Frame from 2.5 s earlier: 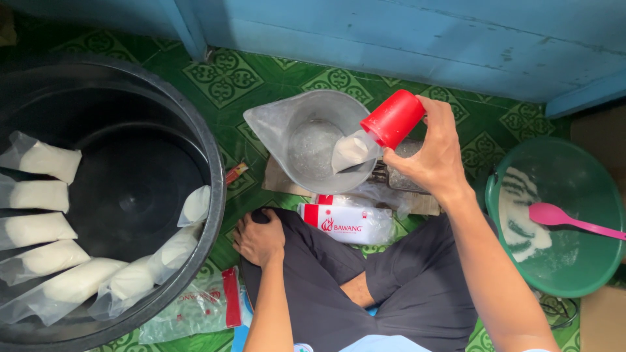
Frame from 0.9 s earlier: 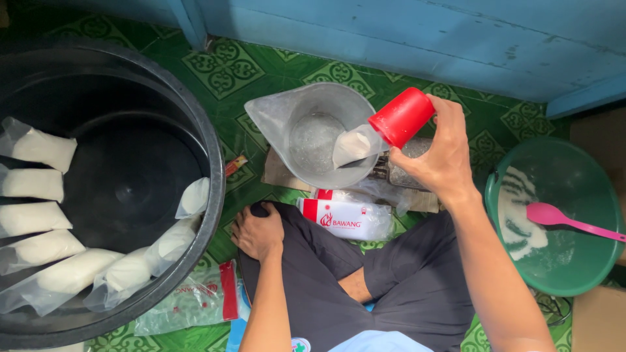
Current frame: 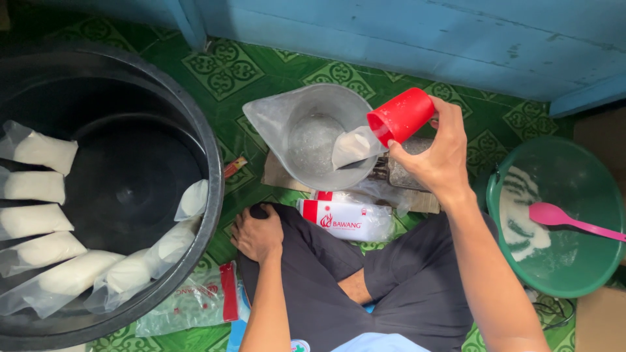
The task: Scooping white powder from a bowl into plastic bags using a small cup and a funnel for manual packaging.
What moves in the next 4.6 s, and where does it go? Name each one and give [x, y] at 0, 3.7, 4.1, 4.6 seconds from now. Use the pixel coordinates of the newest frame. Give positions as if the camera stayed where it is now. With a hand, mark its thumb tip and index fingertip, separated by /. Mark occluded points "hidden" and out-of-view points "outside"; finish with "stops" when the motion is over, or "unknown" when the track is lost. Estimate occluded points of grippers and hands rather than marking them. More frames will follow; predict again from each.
red plastic cup: [401, 117] [569, 176] [487, 134] [424, 116]
right hand: [389, 143]/[427, 98] [589, 187]/[583, 167] [499, 146]/[508, 120] [422, 136]/[447, 98]

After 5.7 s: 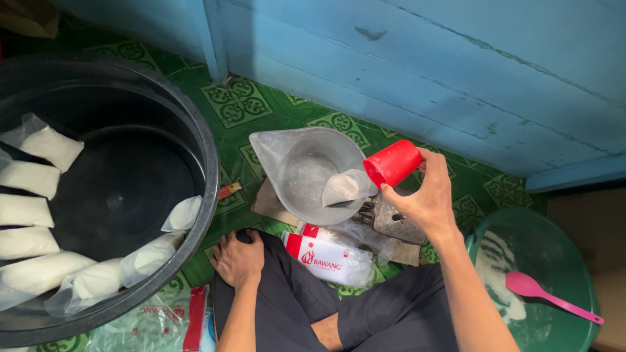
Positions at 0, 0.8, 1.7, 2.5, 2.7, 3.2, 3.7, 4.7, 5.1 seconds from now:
right hand: [386, 187]/[415, 151] [383, 191]/[413, 153] [374, 192]/[404, 152] [380, 194]/[411, 155] [381, 195]/[412, 157] [375, 193]/[404, 154] stops

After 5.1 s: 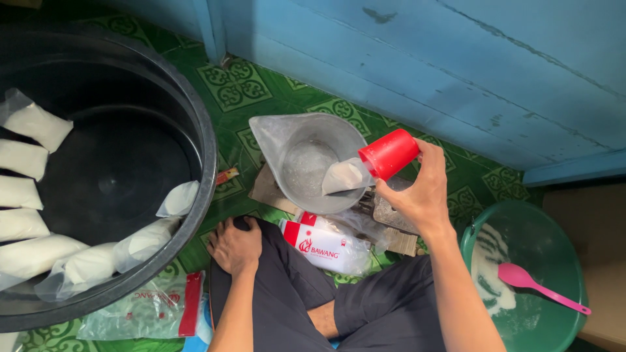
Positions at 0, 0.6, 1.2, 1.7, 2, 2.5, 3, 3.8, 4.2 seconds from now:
right hand: [378, 182]/[412, 141] [379, 183]/[413, 143] [378, 182]/[412, 142] [378, 183]/[411, 142] [377, 182]/[411, 142] [377, 181]/[413, 145] [394, 174]/[421, 151] [379, 184]/[418, 146] [377, 184]/[415, 145]

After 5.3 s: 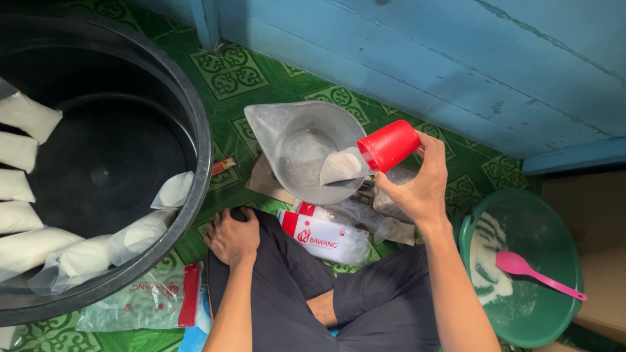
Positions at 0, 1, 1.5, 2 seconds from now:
right hand: [375, 174]/[413, 133] [386, 171]/[427, 138] [373, 175]/[412, 135] [382, 170]/[418, 140]

